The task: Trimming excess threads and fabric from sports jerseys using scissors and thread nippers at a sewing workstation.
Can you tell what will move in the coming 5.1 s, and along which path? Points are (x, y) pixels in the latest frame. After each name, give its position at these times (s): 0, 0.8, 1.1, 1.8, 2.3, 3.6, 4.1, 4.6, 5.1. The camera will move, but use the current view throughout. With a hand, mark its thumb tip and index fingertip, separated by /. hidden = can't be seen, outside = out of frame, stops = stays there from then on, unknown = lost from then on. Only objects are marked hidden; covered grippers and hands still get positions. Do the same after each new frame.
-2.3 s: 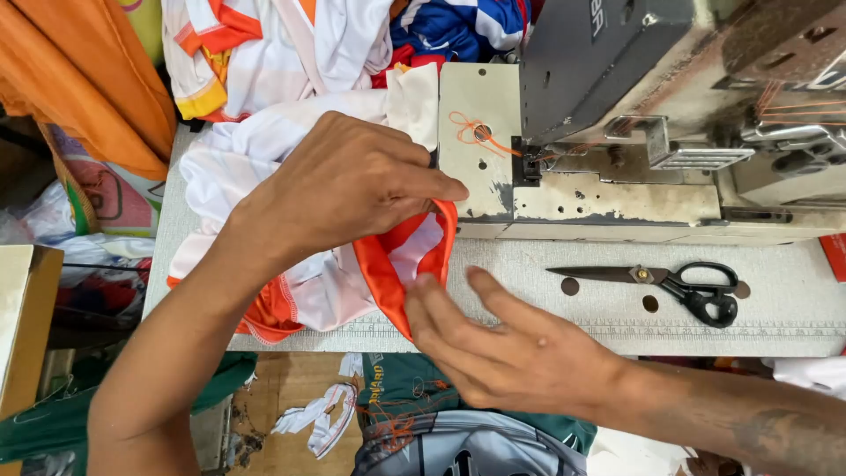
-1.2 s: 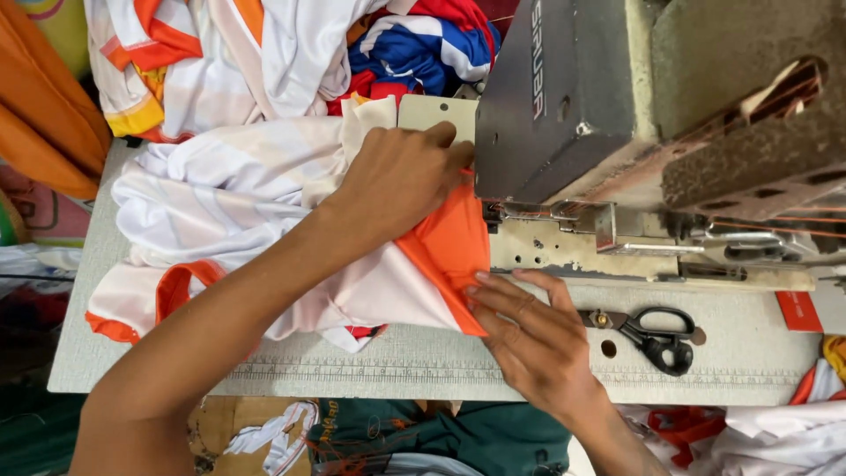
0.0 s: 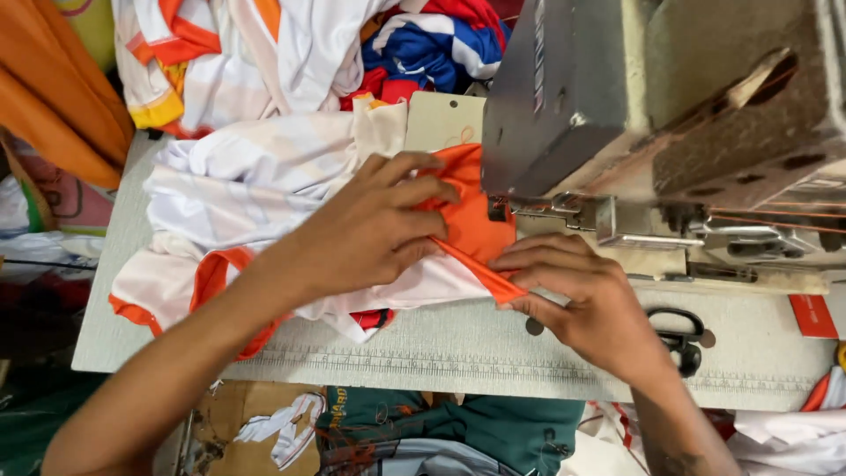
white jersey with orange trim: (284, 218) (288, 241) (292, 228) (286, 260) (280, 248) (293, 242) (290, 216) (276, 277) (293, 229)
left hand: (441, 251)/(442, 241) (456, 285)/(477, 268) (452, 267)/(458, 262) (412, 295)/(456, 213) (486, 456)/(433, 400) (434, 302)/(475, 297) (419, 291)/(459, 244) (425, 251)/(395, 233) (486, 313)/(465, 263)
right hand: (502, 310)/(498, 291) (520, 360)/(512, 345) (514, 340)/(509, 332) (482, 276)/(484, 252) (481, 342)/(505, 367) (485, 362)/(483, 342) (491, 324)/(484, 307) (486, 279)/(484, 255) (486, 354)/(478, 343)

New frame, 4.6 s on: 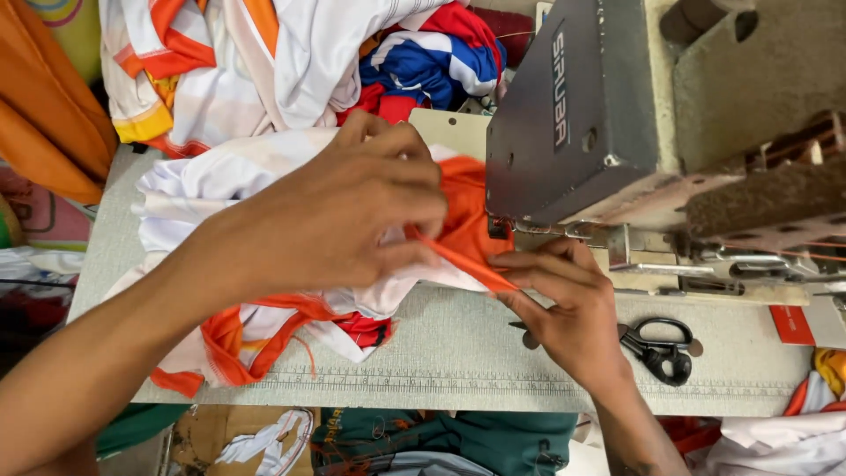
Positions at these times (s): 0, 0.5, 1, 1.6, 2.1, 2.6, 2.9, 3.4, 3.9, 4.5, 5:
white jersey with orange trim: (284, 297) (301, 248) (289, 226) (295, 273) (298, 246) (267, 213) (285, 262) (301, 249) (294, 240) (308, 263) (320, 267)
black-handled scissors: (632, 341) (632, 341) (632, 341) (632, 341) (632, 341) (632, 341) (632, 341) (632, 341) (632, 341) (622, 343) (605, 368)
left hand: (439, 270)/(408, 252) (499, 331)/(476, 281) (463, 253)/(475, 216) (407, 308)/(487, 295) (450, 284)/(452, 292) (447, 328)/(455, 238) (519, 421)/(477, 402) (455, 303)/(453, 306) (433, 263)/(464, 247) (479, 294)/(504, 278) (505, 300)/(505, 304)
right hand: (493, 294)/(491, 271) (497, 371)/(489, 360) (490, 313)/(497, 296) (490, 386)/(486, 380) (494, 360)/(497, 358) (495, 302)/(504, 285) (497, 381)/(501, 372) (495, 383)/(494, 370) (498, 311)/(500, 296) (568, 340)/(572, 322) (562, 345)/(572, 361)

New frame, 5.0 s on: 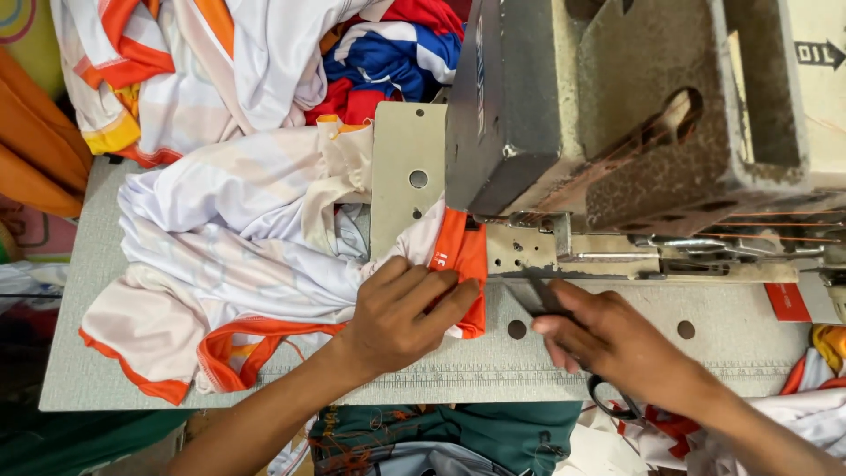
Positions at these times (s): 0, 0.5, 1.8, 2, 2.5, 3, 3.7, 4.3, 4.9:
white jersey with orange trim: (278, 258) (269, 246) (259, 249) (264, 243) (276, 249) (241, 241) (265, 264) (270, 256) (280, 245)
black-handled scissors: (579, 346) (536, 297) (528, 393) (520, 382) (498, 339) (500, 392) (488, 367) (478, 359) (550, 418)
left hand: (469, 283)/(470, 286) (459, 264)/(469, 278) (444, 231)/(436, 241) (438, 223)/(420, 242) (450, 254)/(446, 260) (370, 261)/(386, 262) (410, 268)/(428, 272) (341, 312)/(380, 312) (447, 252)/(427, 258)
right hand: (535, 326)/(547, 341) (499, 301)/(521, 284) (518, 366)/(507, 360) (502, 349)/(506, 359) (465, 289)/(456, 299) (480, 342)/(478, 344) (459, 312)/(438, 324) (422, 308)/(424, 318) (510, 382)/(487, 384)

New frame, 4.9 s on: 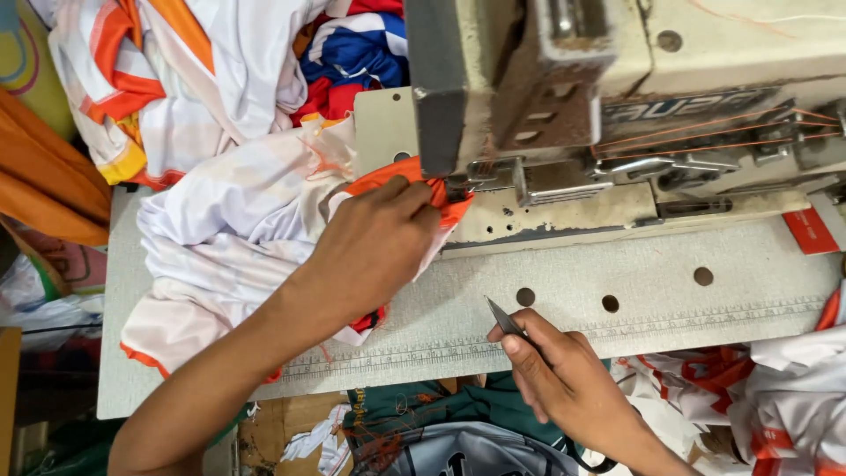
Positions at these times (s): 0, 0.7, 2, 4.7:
white jersey with orange trim: (271, 238) (229, 244) (258, 238) (271, 250)
black-handled scissors: (549, 370) (577, 282) stops
left hand: (432, 226)/(412, 234) (354, 215)/(354, 199) (409, 232)/(418, 228) (261, 94)/(247, 108)
right hand: (507, 341)/(488, 347) (493, 297)/(499, 280) (460, 255)/(450, 239) (624, 337)/(643, 289)

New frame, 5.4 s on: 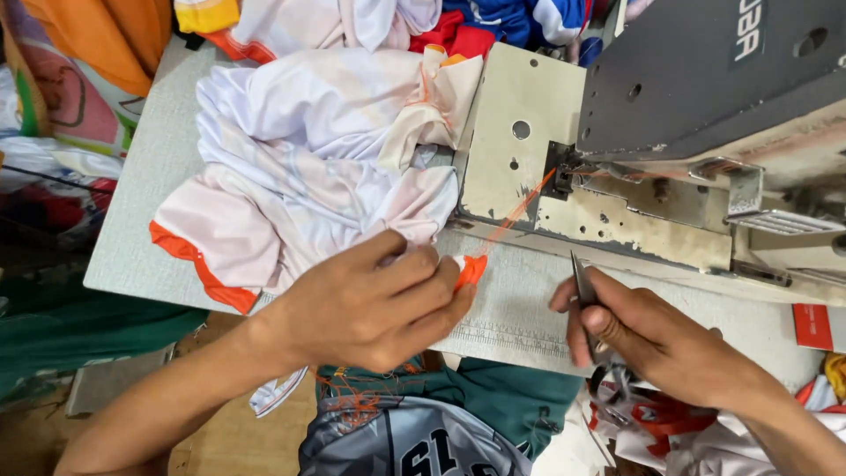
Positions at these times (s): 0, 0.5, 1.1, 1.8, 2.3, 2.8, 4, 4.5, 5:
white jersey with orange trim: (317, 178) (305, 174) (295, 176) (319, 180) (336, 178) (322, 174) (135, 377) (370, 253) (326, 227)
black-handled scissors: (598, 346) (573, 344) (619, 308) (534, 412) (538, 415) (639, 342) (646, 318) stops
left hand: (461, 300)/(463, 289) (453, 294)/(437, 299) (449, 297)/(445, 290) (464, 315)/(456, 318) (455, 337)/(460, 332) (501, 197)/(517, 212) unknown
right hand: (586, 312)/(554, 316) (524, 329)/(541, 345) (502, 287)/(536, 286) (495, 361)/(494, 381) (499, 348)/(488, 388) (563, 323)/(568, 305) (496, 397)/(469, 388) (556, 316)/(560, 319) (560, 338)/(555, 320)

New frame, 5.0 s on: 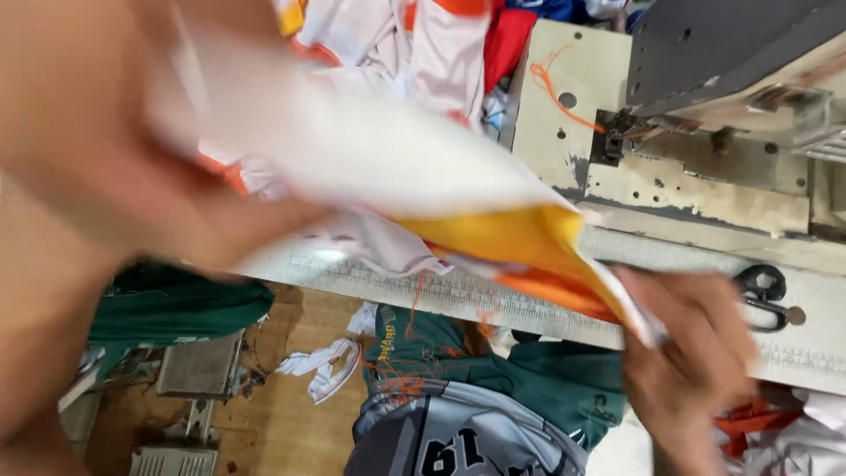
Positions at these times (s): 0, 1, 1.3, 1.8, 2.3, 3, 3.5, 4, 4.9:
white jersey with orange trim: (383, 172) (442, 219) (389, 218) (387, 228) (387, 231) (385, 214) (427, 197) (423, 157) (451, 173)
right hand: (609, 297)/(602, 276) (636, 288)/(602, 289) (554, 336)/(551, 308) (487, 334)/(488, 323) (480, 309)/(477, 304) (467, 324)/(467, 308) (603, 225)/(589, 236) (570, 238)/(548, 248) (579, 261)/(564, 248)

